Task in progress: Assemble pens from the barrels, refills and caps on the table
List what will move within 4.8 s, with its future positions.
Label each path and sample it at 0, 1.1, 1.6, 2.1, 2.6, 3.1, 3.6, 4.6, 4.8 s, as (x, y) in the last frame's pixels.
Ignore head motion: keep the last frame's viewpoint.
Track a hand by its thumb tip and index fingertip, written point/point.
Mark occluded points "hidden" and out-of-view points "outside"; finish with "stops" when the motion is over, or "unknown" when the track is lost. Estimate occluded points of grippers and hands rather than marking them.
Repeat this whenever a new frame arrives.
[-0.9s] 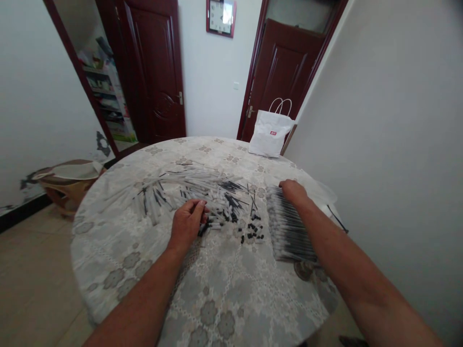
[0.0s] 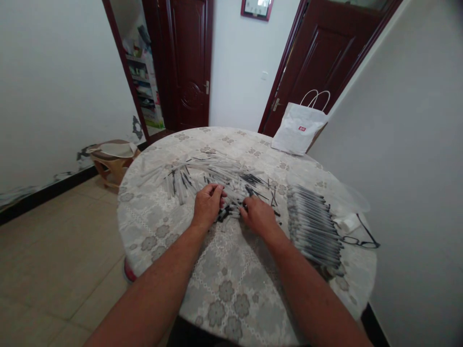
translucent pen barrel: hidden hidden hidden (221, 191) (223, 192) (234, 199) (224, 189) (225, 193) (227, 192)
black ink refill: hidden hidden hidden (251, 194) (241, 198) (243, 200) hidden hidden hidden
left hand: (224, 186)/(225, 190) (235, 192)/(232, 198) (234, 192)/(231, 199) (224, 186)/(221, 189) (226, 187)/(221, 188) (247, 205)/(241, 203) (223, 185)/(221, 187) (228, 187)/(224, 188) (229, 188)/(225, 189)
right hand: (241, 208)/(245, 207) (269, 202)/(270, 201) (260, 205)/(261, 207) (258, 199)/(251, 197) (252, 204)/(246, 202) (252, 198)/(245, 197) (252, 202)/(249, 200) (246, 203)/(243, 199) (247, 196)/(245, 194)

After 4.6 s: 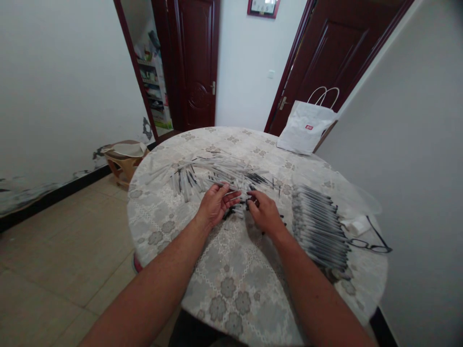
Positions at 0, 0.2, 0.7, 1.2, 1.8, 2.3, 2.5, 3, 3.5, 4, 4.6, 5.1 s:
translucent pen barrel: (229, 191) (230, 191) (231, 192) (232, 193) (233, 193) (234, 193) (234, 194) (236, 194) (237, 195) (245, 188) stops
left hand: (231, 185)/(227, 186) (232, 186)/(228, 187) (236, 189)/(233, 188) (237, 191)/(234, 189) (239, 192)/(236, 190) (240, 194)/(236, 192) (240, 194)/(237, 193) (241, 194)/(237, 193) (242, 194)/(238, 195) (243, 206)/(244, 204) (240, 216)/(242, 218) (232, 186)/(233, 185)

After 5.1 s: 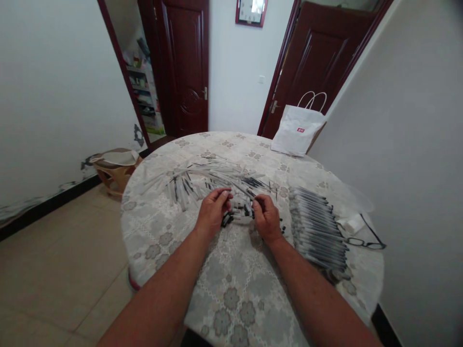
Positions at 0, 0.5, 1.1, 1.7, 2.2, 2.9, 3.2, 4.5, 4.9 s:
translucent pen barrel: (245, 194) (240, 196) (238, 197) (233, 199) (231, 200) (237, 201) (263, 198) hidden hidden
clear pen cap: (230, 194) (224, 189) (220, 189) (220, 191) (219, 192) (230, 193) (253, 192) hidden hidden
left hand: (230, 193)/(231, 191) (223, 191)/(222, 187) (219, 190)/(215, 187) (219, 189)/(217, 186) (218, 189)/(216, 187) (230, 192)/(228, 189) (231, 192)/(230, 191) (223, 190)/(222, 192) (219, 188)/(219, 190)
right hand: (255, 203)/(254, 200) (255, 205)/(254, 203) (255, 207)/(250, 202) (247, 210)/(242, 203) (242, 209)/(238, 205) (242, 211)/(239, 211) (269, 204)/(265, 203) (254, 210)/(258, 207) (261, 208)/(264, 209)

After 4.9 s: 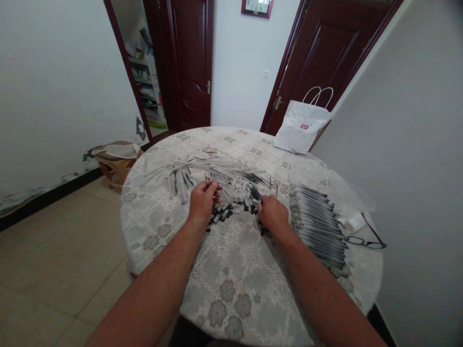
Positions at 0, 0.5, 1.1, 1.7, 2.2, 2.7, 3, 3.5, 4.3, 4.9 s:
translucent pen barrel: hidden (212, 185) (214, 187) (218, 187) (215, 186) (219, 187) (221, 189) (235, 201) (230, 193) (238, 199)
black ink refill: hidden hidden (247, 193) (239, 197) (239, 199) (241, 198) (243, 197) (247, 204) hidden hidden
left hand: (218, 183)/(218, 185) (219, 184)/(220, 186) (223, 186)/(224, 189) (223, 183)/(222, 187) (215, 180)/(215, 184) (221, 182)/(219, 186) (227, 186)/(225, 189) (239, 197)/(238, 198) (229, 189)/(228, 190) (239, 196)/(237, 195)
right hand: (260, 204)/(263, 205) (260, 199)/(262, 200) (250, 198)/(249, 198) (249, 208)/(246, 210) (251, 209)/(248, 210) (255, 208)/(251, 208) (258, 206)/(253, 204) (258, 204)/(253, 203) (261, 217)/(259, 218) (251, 209)/(251, 208)

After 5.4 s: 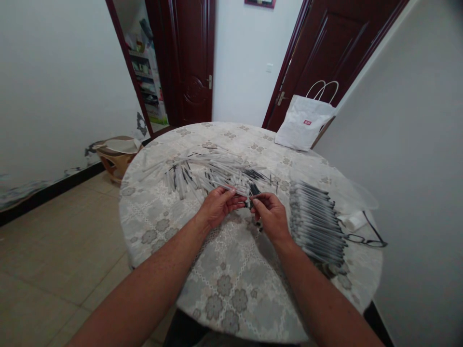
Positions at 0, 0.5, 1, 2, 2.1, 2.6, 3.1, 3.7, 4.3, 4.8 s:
translucent pen barrel: (237, 194) (238, 194) (238, 194) (240, 197) (240, 197) (240, 194) (238, 196) (238, 197) (241, 196) (246, 191)
left hand: (238, 191)/(235, 190) (241, 193)/(238, 192) (241, 194)/(239, 192) (243, 195)/(241, 194) (242, 195)/(241, 194) (242, 194)/(241, 194) (243, 196)/(242, 196) (245, 198)/(243, 197) (244, 197)/(243, 198) (247, 197)/(246, 200)
right hand: (254, 200)/(255, 199) (252, 202)/(255, 199) (251, 203)/(253, 201) (252, 203)/(253, 201) (252, 203)/(253, 201) (254, 203)/(253, 202) (254, 204)/(253, 203) (256, 203)/(252, 213) (254, 203)/(251, 210) (259, 201)/(254, 199)

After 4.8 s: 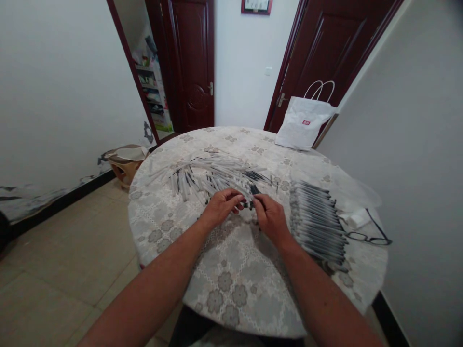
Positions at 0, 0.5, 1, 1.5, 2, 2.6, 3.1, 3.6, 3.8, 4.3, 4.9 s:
translucent pen barrel: (245, 191) (272, 175) (270, 176) (260, 179) (241, 193) (243, 193) (243, 194) (240, 195) stops
clear pen cap: hidden hidden hidden (238, 194) (217, 186) (222, 186) (219, 188) (224, 187) (224, 187) (227, 189) (229, 191)
left hand: (244, 197)/(245, 200) (251, 207)/(254, 203) (253, 213)/(254, 211) (239, 198)/(242, 197) (219, 183)/(217, 181) (225, 187)/(226, 180) (221, 183)/(218, 185) (223, 184)/(222, 183) (222, 183)/(220, 183) (224, 183)/(225, 184) (226, 184)/(225, 185)
right hand: (256, 201)/(252, 198) (275, 192)/(273, 188) (274, 193)/(272, 188) (269, 195)/(267, 191) (257, 202)/(253, 200) (257, 201)/(253, 200) (255, 203)/(252, 202) (252, 205)/(250, 203) (253, 205)/(250, 203) (250, 206)/(247, 201) (248, 204)/(245, 210)

